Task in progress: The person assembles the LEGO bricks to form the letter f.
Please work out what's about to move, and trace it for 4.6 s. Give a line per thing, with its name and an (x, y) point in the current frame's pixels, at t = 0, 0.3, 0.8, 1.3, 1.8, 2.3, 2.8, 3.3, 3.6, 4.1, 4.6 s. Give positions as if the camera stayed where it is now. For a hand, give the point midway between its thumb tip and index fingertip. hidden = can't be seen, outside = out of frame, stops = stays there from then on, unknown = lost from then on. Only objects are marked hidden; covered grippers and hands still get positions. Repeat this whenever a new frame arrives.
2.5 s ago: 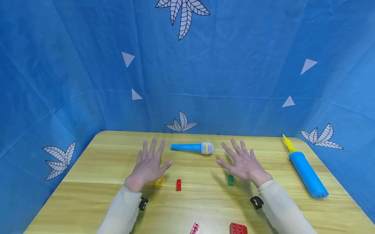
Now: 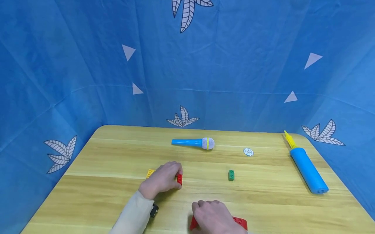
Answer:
small red brick: (180, 179) (182, 182) (191, 187) (193, 188) (193, 189) (193, 189) (193, 190) (192, 188) (193, 189) (184, 200) (178, 205)
small red brick: (193, 224) (197, 207) (197, 186) (196, 187) (196, 189) (196, 188) (196, 188) (196, 188) (196, 187) (186, 195) (180, 201)
left hand: (182, 181) (184, 183) (193, 189) (197, 194) (197, 196) (197, 195) (197, 196) (197, 194) (196, 195) (186, 202) (180, 208)
right hand: (198, 220) (200, 207) (198, 188) (197, 188) (197, 189) (198, 191) (197, 191) (196, 191) (195, 191) (190, 171) (164, 173)

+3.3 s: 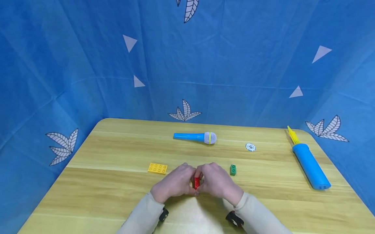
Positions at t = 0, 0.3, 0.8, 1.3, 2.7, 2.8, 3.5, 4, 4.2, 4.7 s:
small red brick: (194, 183) (195, 184) (186, 194) (180, 200) (181, 193) (182, 193) (187, 195) stops
small red brick: (197, 183) (197, 182) (187, 190) (182, 196) (183, 189) (184, 189) (187, 193) stops
flat yellow brick: (158, 168) (158, 168) (158, 168) (158, 168) (198, 165) (200, 168) (192, 186) stops
left hand: (198, 189) (198, 190) (188, 196) (181, 202) (183, 196) (184, 195) (189, 192) stops
right hand: (198, 186) (197, 186) (192, 166) (166, 168) (201, 165) (204, 168) (194, 186) stops

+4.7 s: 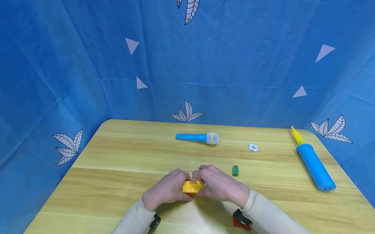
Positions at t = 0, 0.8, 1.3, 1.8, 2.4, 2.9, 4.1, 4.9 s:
small green brick: (236, 171) (236, 171) (236, 171) (236, 171) (236, 171) (235, 169) (226, 167) (205, 174)
right hand: (197, 187) (198, 188) (220, 175) (236, 169) (237, 171) (235, 171) (226, 169) (206, 176)

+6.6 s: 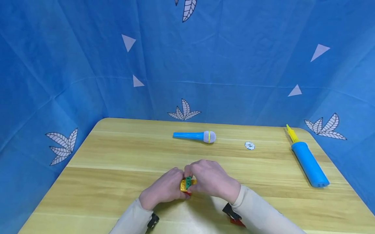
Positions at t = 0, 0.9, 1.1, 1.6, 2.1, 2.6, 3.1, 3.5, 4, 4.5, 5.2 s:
wide red sloped brick: (237, 222) (237, 222) (237, 222) (237, 222) (237, 222) (237, 222) (237, 222) (238, 218) (236, 209) (218, 193) (195, 182)
right hand: (190, 184) (189, 184) (190, 183) (212, 186) (234, 207) (235, 216) (236, 219) (235, 218) (232, 210) (217, 194) (195, 184)

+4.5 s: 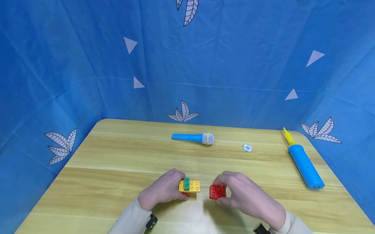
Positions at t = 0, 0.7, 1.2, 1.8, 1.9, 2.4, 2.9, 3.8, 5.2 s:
small red brick: (186, 196) (186, 195) (186, 196) (186, 195) (187, 195) (186, 196) (186, 196) (186, 195) (193, 193)
small red brick: (186, 194) (186, 193) (186, 194) (186, 193) (187, 193) (186, 194) (186, 194) (186, 193) (193, 185)
flat yellow brick: (190, 187) (184, 188) (183, 188) (183, 188) (183, 188) (183, 188) (183, 188) (183, 187) (193, 179)
small green brick: (187, 185) (186, 184) (186, 189) (187, 189) (187, 189) (187, 189) (187, 189) (188, 189) (191, 174)
wide red sloped brick: (217, 192) (195, 181) (191, 180) (192, 180) (193, 180) (192, 180) (192, 181) (192, 184) (193, 166)
left hand: (187, 191) (189, 192) (191, 192) (191, 192) (191, 192) (190, 192) (190, 192) (191, 192) (194, 184)
right hand: (216, 195) (194, 184) (191, 183) (192, 183) (192, 183) (192, 183) (192, 183) (191, 186) (193, 178)

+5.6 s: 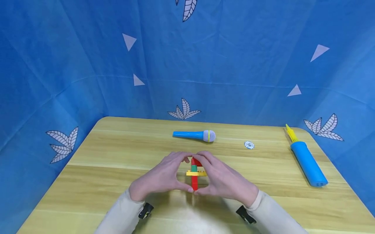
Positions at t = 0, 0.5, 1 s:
flat yellow brick: (196, 174) (195, 181) (194, 182)
small green brick: (194, 168) (193, 176) (193, 176)
wide red sloped brick: (196, 162) (195, 170) (195, 171)
left hand: (195, 172) (194, 180) (193, 182)
right hand: (195, 174) (193, 180) (192, 181)

